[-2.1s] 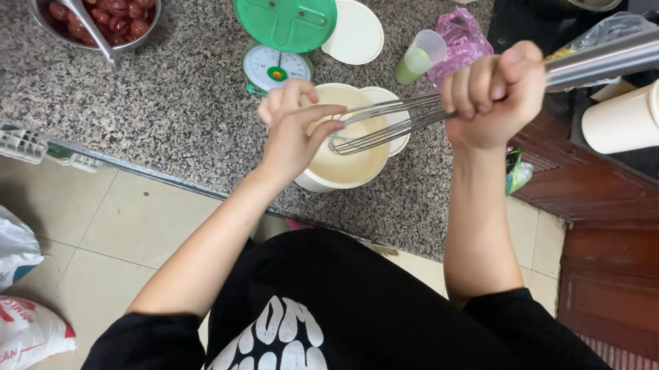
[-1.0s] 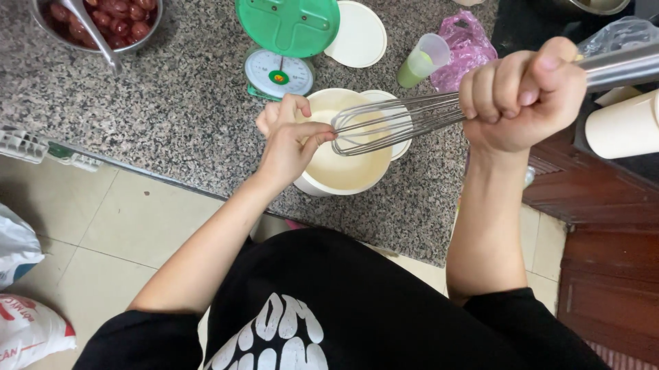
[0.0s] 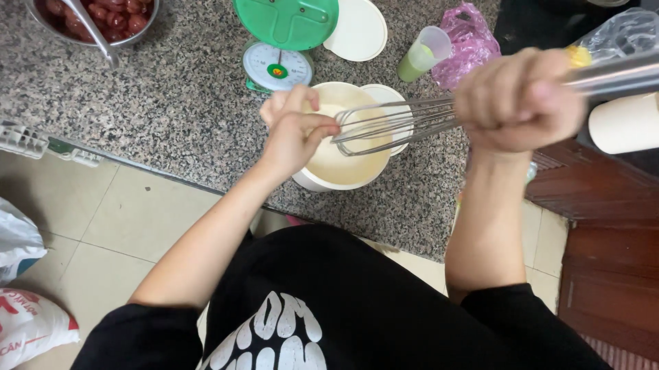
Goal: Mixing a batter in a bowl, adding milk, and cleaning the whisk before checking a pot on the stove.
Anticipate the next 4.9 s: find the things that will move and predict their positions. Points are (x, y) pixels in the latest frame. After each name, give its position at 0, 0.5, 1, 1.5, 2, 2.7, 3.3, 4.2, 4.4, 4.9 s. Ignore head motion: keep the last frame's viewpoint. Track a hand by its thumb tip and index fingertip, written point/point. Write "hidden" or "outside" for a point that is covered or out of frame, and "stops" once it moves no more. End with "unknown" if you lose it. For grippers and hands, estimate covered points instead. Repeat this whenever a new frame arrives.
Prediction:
large steel whisk: (499, 98) (484, 70) (481, 93) (473, 94) (470, 91) (501, 97) (482, 87) (480, 92) (494, 90) (500, 91)
left hand: (340, 134)/(343, 128) (330, 133)/(333, 129) (354, 116)/(356, 100) (364, 134)/(356, 116) (354, 128)/(359, 124) (337, 131)/(340, 129) (330, 139)/(327, 132) (363, 137)/(369, 130) (350, 137)/(358, 132) (344, 138)/(344, 137)
right hand: (538, 87)/(534, 116) (521, 45)/(491, 57) (516, 65)/(480, 101) (497, 71)/(471, 102) (489, 65)/(470, 95) (564, 60)/(519, 95) (539, 29)/(507, 75) (505, 50)/(484, 93) (530, 46)/(504, 92) (552, 47)/(523, 89)

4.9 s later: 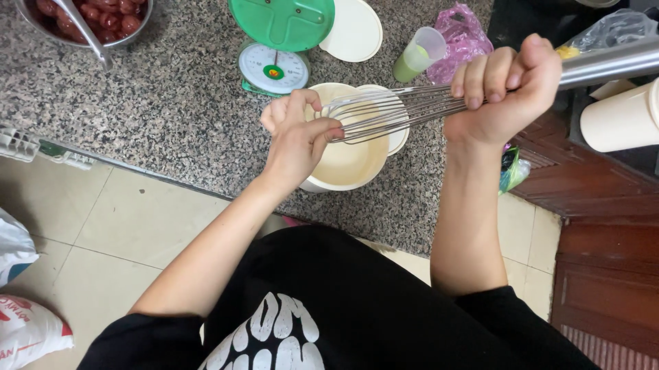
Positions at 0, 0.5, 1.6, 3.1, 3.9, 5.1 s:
large steel whisk: (494, 87) (495, 92) (464, 96) (495, 90) (495, 90) (454, 89)
left hand: (338, 135)/(339, 134) (327, 138)/(329, 134) (359, 141)/(359, 143) (321, 127)/(327, 121) (322, 134)/(325, 127) (313, 137)/(312, 122)
right hand: (545, 42)/(517, 85) (542, 50)/(516, 92) (456, 78)/(462, 108) (527, 53)/(514, 86) (550, 45)/(523, 83) (455, 53)/(466, 84)

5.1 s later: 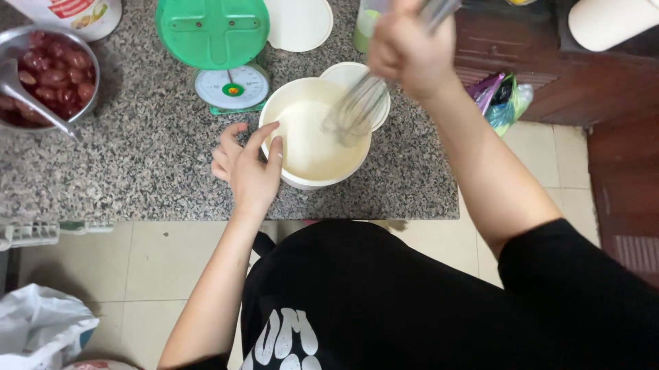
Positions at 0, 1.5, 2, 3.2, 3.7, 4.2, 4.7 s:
large steel whisk: (396, 57) (422, 63) (420, 63) (402, 66) (418, 61) (476, 142) (502, 248)
left hand: (282, 143)/(278, 128) (267, 147)/(253, 127) (286, 140)/(223, 128) (251, 146)/(237, 113) (243, 137)/(237, 107) (223, 136)/(235, 114) (368, 170)/(380, 160)
right hand: (385, 18)/(408, 47) (435, 14)/(443, 51) (435, 11)/(443, 48) (404, 20)/(416, 52) (423, 19)/(428, 49) (552, 137)/(530, 156) (520, 280)/(522, 279)

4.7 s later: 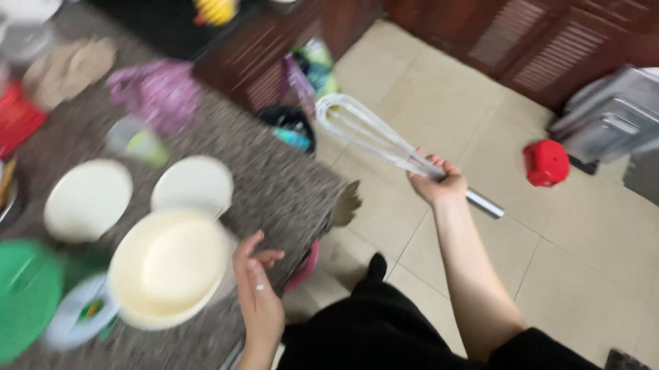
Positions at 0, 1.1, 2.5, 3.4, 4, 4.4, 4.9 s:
large steel whisk: (412, 159) (598, 21) outside outside outside outside outside
left hand: (252, 262)/(257, 237) (458, 29)/(462, 47) outside outside outside outside outside
right hand: (445, 164)/(443, 163) (637, 17)/(622, 13) outside outside outside outside outside

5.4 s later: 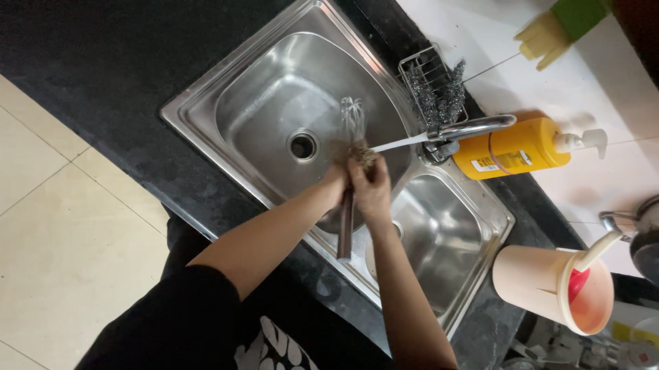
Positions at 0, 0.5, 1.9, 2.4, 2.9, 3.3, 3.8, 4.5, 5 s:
large steel whisk: (349, 175) (293, 186) (275, 183) (272, 188) (279, 187) (272, 210) (273, 183) (299, 162) (270, 192)
brown dish scrubbing cloth: (357, 159) (323, 87) (312, 169) (334, 128) (318, 146) (323, 173) (280, 183) (309, 163) (331, 167)
left hand: (354, 155)/(367, 161) (305, 150)/(308, 156) (304, 161)/(288, 136) (298, 177)/(290, 142) (293, 188)/(288, 147) (294, 208)/(289, 166) (290, 161)/(287, 161) (302, 162)/(295, 150) (280, 167)/(287, 183)
right hand: (359, 161)/(365, 155) (341, 90)/(346, 89) (336, 174)/(348, 167) (351, 127)/(349, 113) (347, 127)/(340, 130) (353, 143)/(344, 150) (337, 164)/(326, 158) (338, 146)/(328, 154) (374, 145)/(357, 141)

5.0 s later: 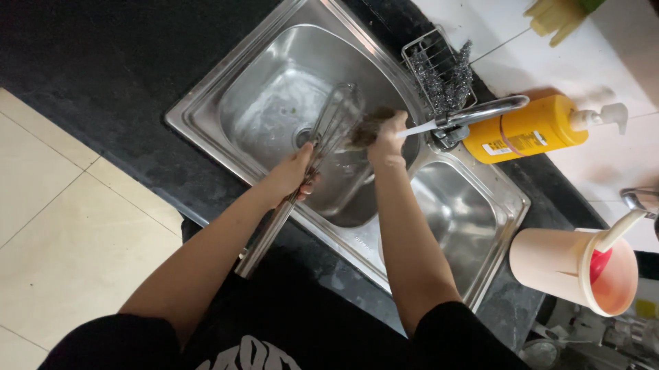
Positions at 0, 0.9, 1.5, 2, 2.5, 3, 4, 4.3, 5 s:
large steel whisk: (306, 173) (314, 173) (319, 156) (314, 165) (307, 166) (330, 164) (343, 145) (345, 147) (336, 159)
brown dish scrubbing cloth: (373, 129) (349, 138) (354, 134) (373, 117) (357, 124) (366, 122) (365, 103) (373, 106) hidden
left hand: (311, 146)/(319, 161) (318, 141)/(324, 164) (319, 131)/(319, 152) (314, 133)/(319, 168) (308, 131)/(310, 166) (336, 132)/(341, 160) (332, 117)/(353, 148) (334, 126)/(352, 144) (340, 140)/(342, 161)
right hand: (395, 107)/(377, 107) (367, 106)/(359, 113) (380, 103)/(362, 110) (387, 78)/(370, 88) (365, 92)/(347, 95) (392, 90)/(369, 90) (383, 73)/(361, 78) (381, 63)/(361, 69) (394, 82)/(387, 98)

